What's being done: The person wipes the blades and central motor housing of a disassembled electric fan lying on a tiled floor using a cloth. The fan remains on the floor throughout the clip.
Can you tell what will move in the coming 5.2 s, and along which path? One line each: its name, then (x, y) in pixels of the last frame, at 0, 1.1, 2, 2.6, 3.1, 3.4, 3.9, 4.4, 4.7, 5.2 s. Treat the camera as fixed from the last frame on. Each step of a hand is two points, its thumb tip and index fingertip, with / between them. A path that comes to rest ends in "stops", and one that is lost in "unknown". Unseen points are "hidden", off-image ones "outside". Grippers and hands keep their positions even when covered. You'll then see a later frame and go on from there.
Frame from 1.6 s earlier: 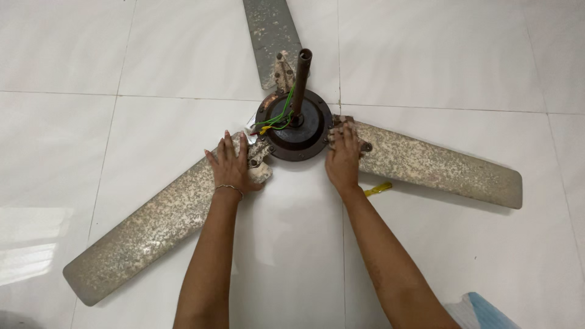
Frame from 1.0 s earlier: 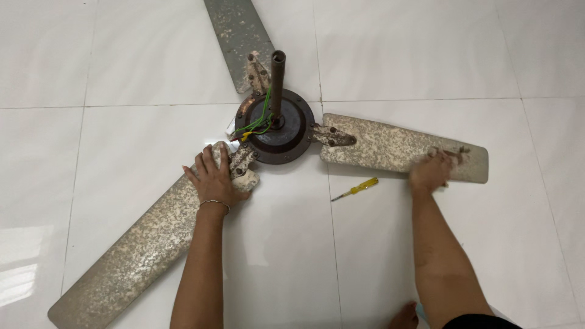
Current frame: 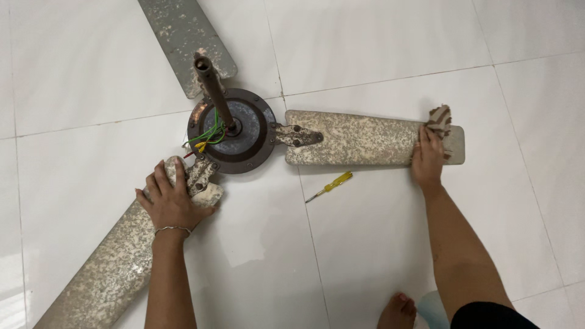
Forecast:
brown and beige striped cloth: (438, 126) (285, 108) (429, 145) (341, 126) (350, 127) (436, 144) (404, 135) (260, 149) (228, 163) (218, 62)
left hand: (217, 211)/(177, 158) (217, 215)/(172, 162) (218, 216)/(175, 162) (215, 215)/(172, 163) (213, 216)/(174, 161) (213, 213)/(171, 161) (213, 213)/(171, 160) (222, 166)/(181, 135) (212, 179)/(206, 163) (215, 94)/(207, 66)
right hand: (418, 142)/(421, 125) (286, 135)/(270, 111) (403, 142)/(411, 134) (317, 130)/(322, 121) (334, 142)/(331, 130) (419, 143)/(421, 135) (378, 134)/(388, 123) (274, 137)/(284, 112) (248, 158)/(249, 143) (213, 77)/(226, 45)

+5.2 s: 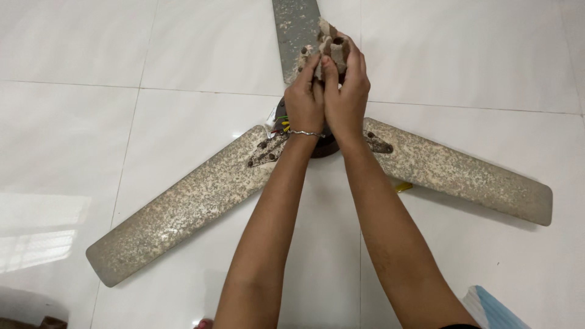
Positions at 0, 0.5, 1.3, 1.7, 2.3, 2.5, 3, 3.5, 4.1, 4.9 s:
brown and beige striped cloth: (330, 48) (310, 90) (302, 121) (311, 141) (319, 40) (314, 42) (303, 89) (306, 120) (310, 157) (313, 53)
left hand: (315, 75)/(318, 50) (298, 111)/(305, 96) (297, 155)/(301, 129) (306, 170)/(288, 138) (321, 85)/(321, 33) (318, 91)/(315, 40) (305, 126)/(308, 86) (299, 150)/(303, 120) (314, 183)/(305, 147) (322, 112)/(310, 67)
right hand: (326, 57)/(343, 34) (311, 98)/(321, 80) (311, 142)/(309, 130) (309, 165)/(311, 139) (327, 57)/(340, 25) (327, 65)/(337, 38) (315, 105)/(322, 88) (315, 134)/(316, 123) (324, 166)/(330, 161) (322, 57)/(333, 35)

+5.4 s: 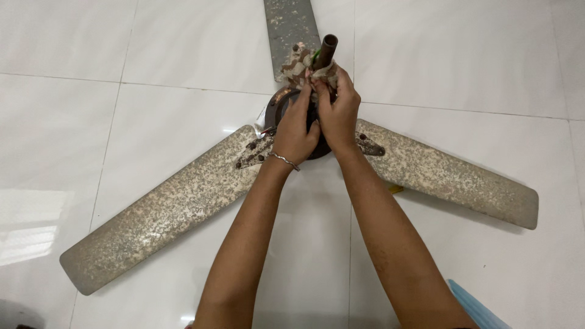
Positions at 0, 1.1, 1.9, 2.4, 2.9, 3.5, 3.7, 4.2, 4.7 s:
brown and beige striped cloth: (308, 69) (305, 119) (320, 140) (331, 117) (280, 94) (324, 139) (333, 100) (341, 99) (324, 148)
left hand: (315, 124)/(305, 78) (301, 153)/(299, 132) (321, 173)/(322, 156) (287, 168)/(249, 129) stops
right hand: (319, 79)/(326, 62) (319, 140)/(319, 130) (323, 161)/(315, 138) (322, 153)/(314, 124) (282, 130)/(274, 105) (331, 155)/(321, 150) (341, 108)/(332, 107) (335, 115)/(326, 99) (312, 154)/(311, 136)

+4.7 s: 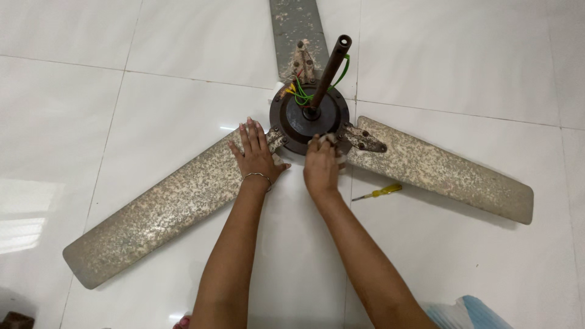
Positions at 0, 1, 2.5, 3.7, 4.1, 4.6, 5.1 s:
brown and beige striped cloth: (329, 146) (275, 95) (276, 134) (342, 111) (312, 127) (338, 94) (310, 143)
left hand: (291, 167)/(256, 123) (289, 110)/(296, 91) (296, 151)/(288, 133) (311, 159)/(281, 120) (311, 173)/(283, 123) (311, 169)/(286, 121) (303, 156)/(284, 117)
right hand: (317, 152)/(317, 134) (323, 138)/(330, 112) (323, 141)/(333, 114) (323, 133)/(333, 104) (310, 144)/(305, 137) (339, 100)/(331, 93) (306, 160)/(302, 145)

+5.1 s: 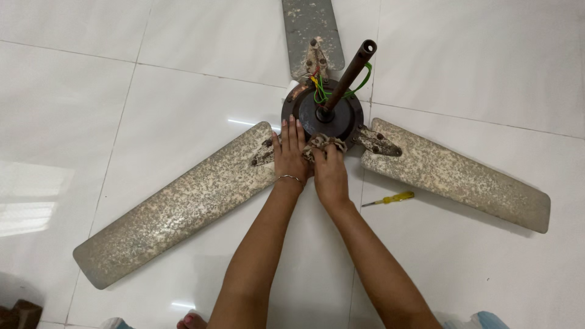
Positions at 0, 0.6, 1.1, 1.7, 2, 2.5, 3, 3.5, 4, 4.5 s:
brown and beige striped cloth: (323, 145) (338, 94) (356, 91) (329, 149) (312, 140) (290, 106) (286, 90) (280, 109) (284, 135) (346, 127)
left hand: (314, 158)/(297, 118) (325, 178)/(298, 122) (325, 162)/(299, 122) (312, 163)/(297, 125) (298, 140)/(286, 115) (304, 116)/(303, 89) (305, 101)/(307, 83) (287, 132)/(296, 107) (296, 160)/(304, 136) (296, 163)/(263, 120)
right hand: (318, 163)/(314, 147) (339, 111)/(337, 101) (343, 100)/(348, 95) (326, 162)/(327, 156) (309, 155)/(297, 135) (318, 149)/(337, 117) (319, 150)/(335, 119) (318, 151)/(334, 120) (311, 167)/(328, 126) (350, 135)/(351, 116)

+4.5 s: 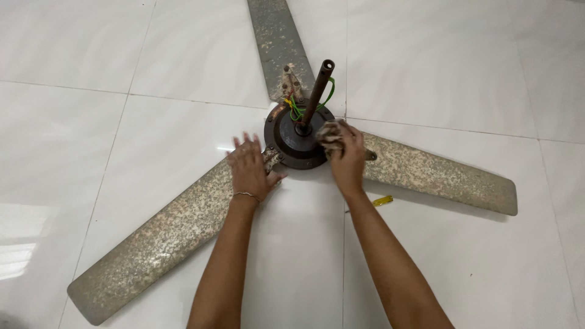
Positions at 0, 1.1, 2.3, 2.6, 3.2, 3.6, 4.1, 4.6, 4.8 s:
brown and beige striped cloth: (332, 135) (313, 151) (344, 122) (342, 143) (339, 118) (319, 101) (348, 117) (322, 177) (351, 124)
left hand: (287, 171)/(255, 132) (281, 196)/(273, 140) (280, 197)/(274, 144) (280, 196)/(273, 144) (324, 172)/(295, 118) (324, 171)/(298, 121) (323, 172)/(296, 122) (316, 153)/(297, 116) (321, 174)/(296, 125)
right hand: (336, 143)/(335, 125) (302, 163)/(292, 156) (351, 135)/(341, 129) (358, 159)/(341, 150) (325, 135)/(325, 125) (320, 98)/(317, 104) (340, 125)/(344, 126) (326, 172)/(324, 173) (348, 130)/(348, 124)

